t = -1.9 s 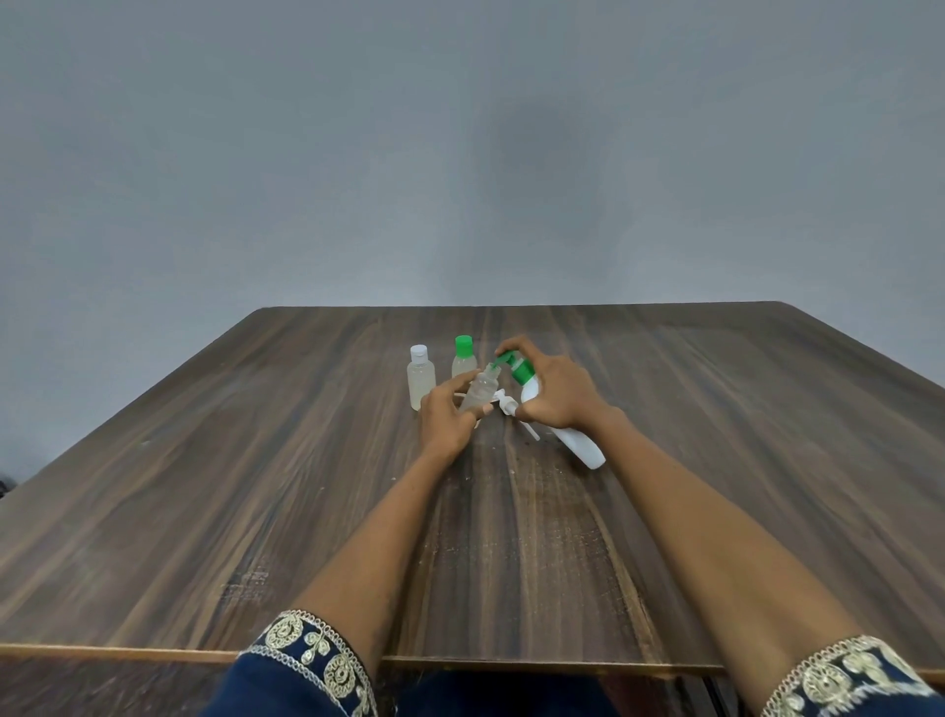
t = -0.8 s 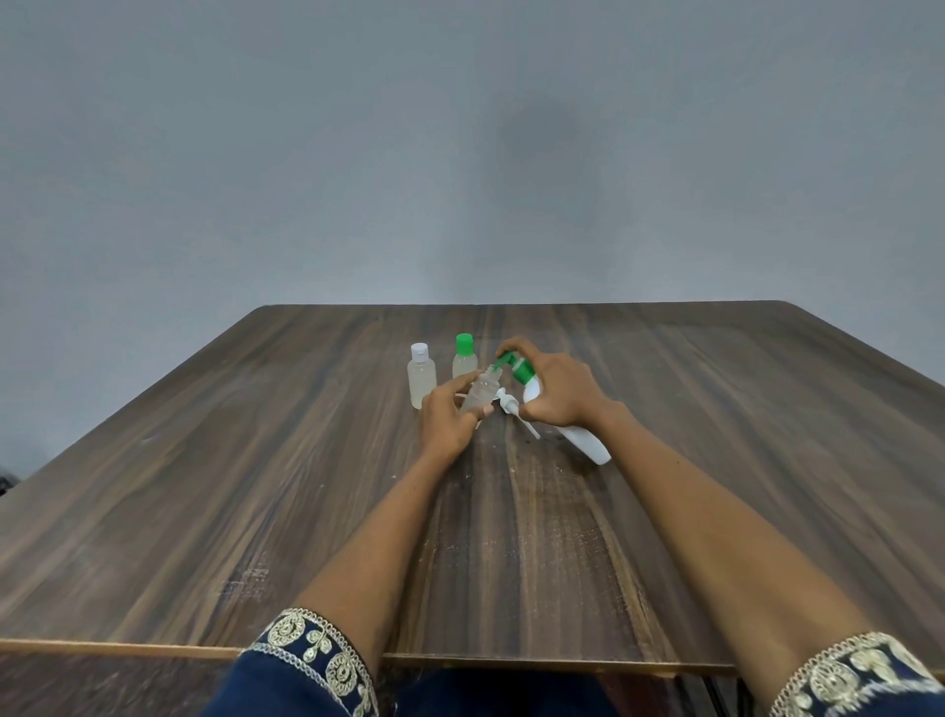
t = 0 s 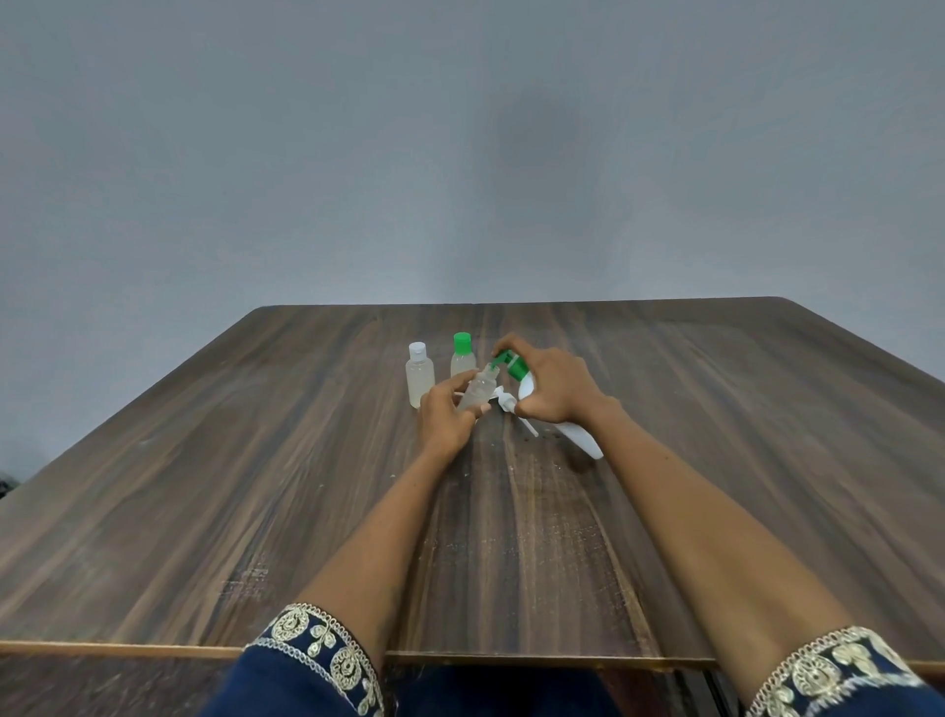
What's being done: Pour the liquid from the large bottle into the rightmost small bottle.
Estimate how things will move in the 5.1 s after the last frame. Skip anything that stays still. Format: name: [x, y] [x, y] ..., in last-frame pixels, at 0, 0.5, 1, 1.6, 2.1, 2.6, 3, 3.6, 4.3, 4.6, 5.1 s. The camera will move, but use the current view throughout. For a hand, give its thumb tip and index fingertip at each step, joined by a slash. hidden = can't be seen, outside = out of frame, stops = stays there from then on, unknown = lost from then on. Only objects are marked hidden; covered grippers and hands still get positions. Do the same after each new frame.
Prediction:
left hand: [487, 402]/[478, 368] [489, 399]/[478, 365] [490, 398]/[478, 365] [489, 407]/[480, 373] [490, 408]/[481, 372] [496, 400]/[482, 365] [495, 399]/[481, 365] [493, 403]/[481, 367] [496, 407]/[488, 371] [507, 403]/[496, 367] [496, 396]/[483, 366]

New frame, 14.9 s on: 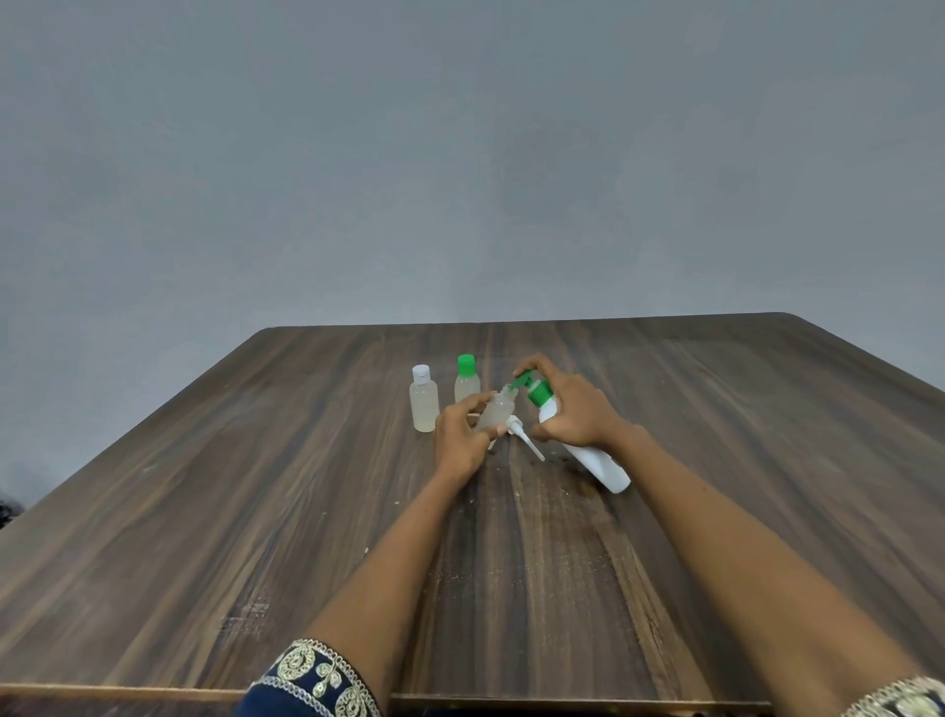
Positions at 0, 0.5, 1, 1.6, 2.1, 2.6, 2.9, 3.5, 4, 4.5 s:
right hand: [530, 429]/[518, 377] [519, 344]/[543, 414] [528, 373]/[526, 401] [523, 371]/[509, 391] [514, 362]/[536, 404] [526, 369]/[537, 394] [526, 365]/[527, 388] [524, 363]/[538, 382] stops

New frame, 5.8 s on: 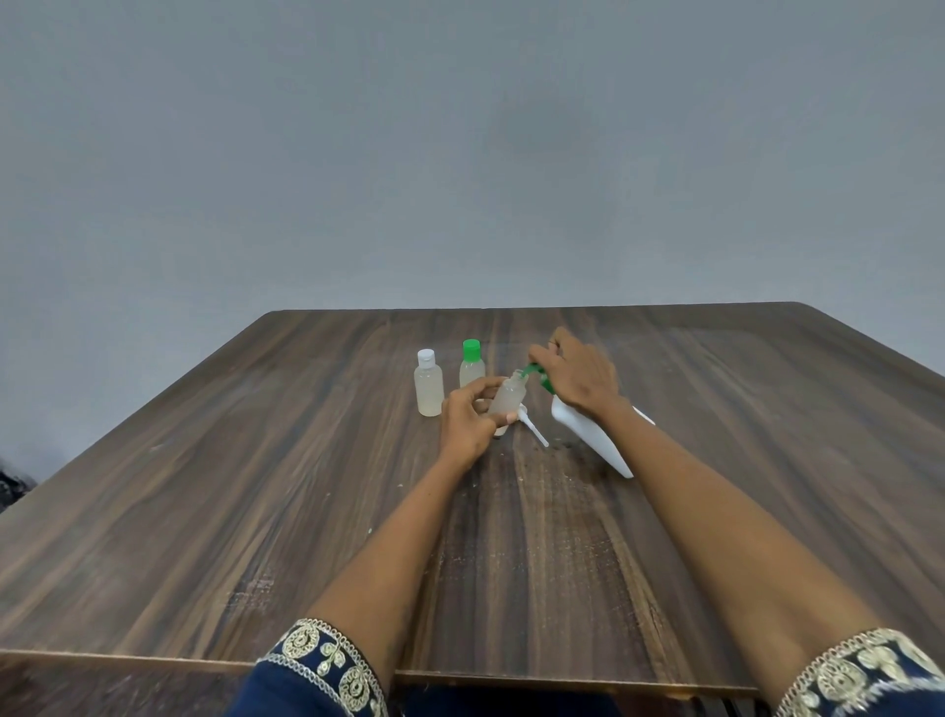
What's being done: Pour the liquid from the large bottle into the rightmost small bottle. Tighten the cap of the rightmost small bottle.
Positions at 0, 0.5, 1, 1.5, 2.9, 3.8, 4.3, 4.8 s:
large white soap bottle with green pump: [588, 429] [588, 430] [587, 429] [598, 402] [619, 400] stops
small clear pump bottle: [508, 398] [508, 397] [509, 396] [497, 394] [468, 400] [478, 393] [483, 395] [489, 391]
white pump cap with tube: [523, 414] [523, 414] [523, 414] [523, 414] [513, 346] [494, 346] [498, 350] [493, 342]
left hand: [515, 416]/[505, 382] [515, 417]/[507, 382] [518, 411]/[506, 377] [506, 409]/[492, 376] [478, 421]/[464, 392] [490, 405]/[475, 375] [491, 402]/[481, 374] [496, 392]/[487, 366]
right hand: [538, 352]/[556, 362] [538, 351]/[556, 360] [537, 347]/[553, 360] [596, 301]/[604, 330] [522, 349]/[527, 338] [483, 350]/[486, 331] [491, 365]/[487, 338] [492, 360]/[498, 315]

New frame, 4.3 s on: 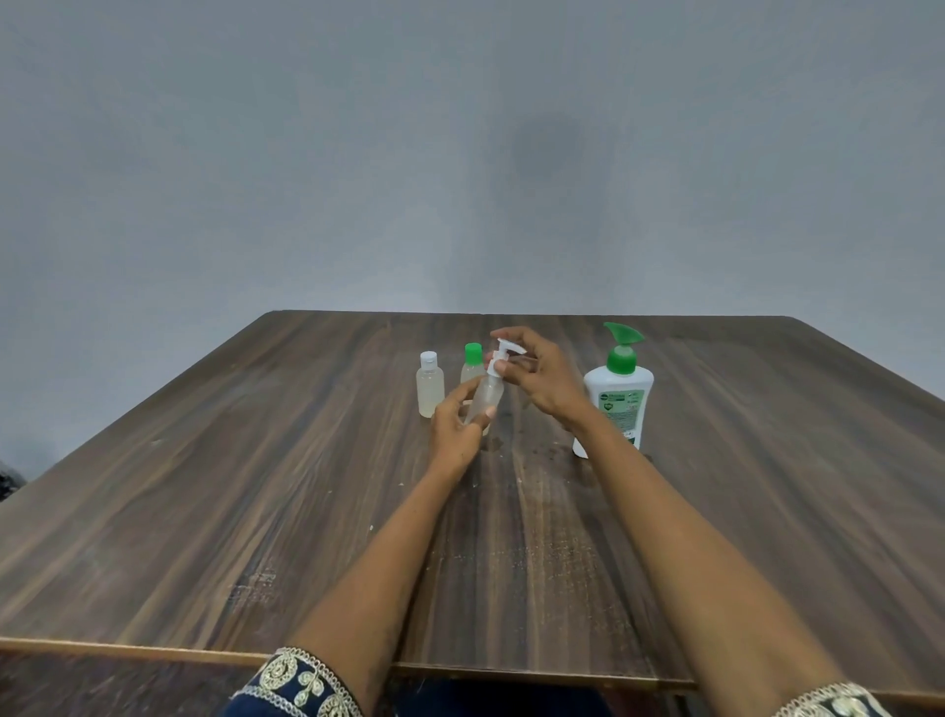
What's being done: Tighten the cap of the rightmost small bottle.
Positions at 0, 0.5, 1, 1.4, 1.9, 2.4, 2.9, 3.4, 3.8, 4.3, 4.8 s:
small clear pump bottle: [484, 398] [491, 393] [495, 399] [497, 406] [501, 405] [498, 406] [495, 395] [507, 402] [509, 409] [503, 407] [495, 398]
white pump cap with tube: [502, 353] [498, 345] [503, 351] [504, 359] [513, 357] [512, 359] [511, 351] [521, 359] [514, 357] [509, 357] [504, 358]
left hand: [493, 405]/[483, 376] [498, 395]/[490, 369] [498, 402]/[492, 373] [498, 410]/[496, 384] [505, 406]/[502, 376] [502, 406]/[500, 377] [499, 401]/[491, 370] [511, 413]/[498, 386] [514, 414]/[507, 393] [509, 413]/[505, 390] [494, 411]/[493, 391]
right hand: [494, 368]/[491, 341] [495, 364]/[502, 320] [493, 380]/[493, 350] [503, 383]/[492, 357] [487, 379]/[527, 325] [483, 381]/[526, 318] [492, 364]/[542, 323] [498, 367]/[543, 331] [505, 369]/[537, 337] [502, 374]/[523, 340] [495, 375]/[523, 355]

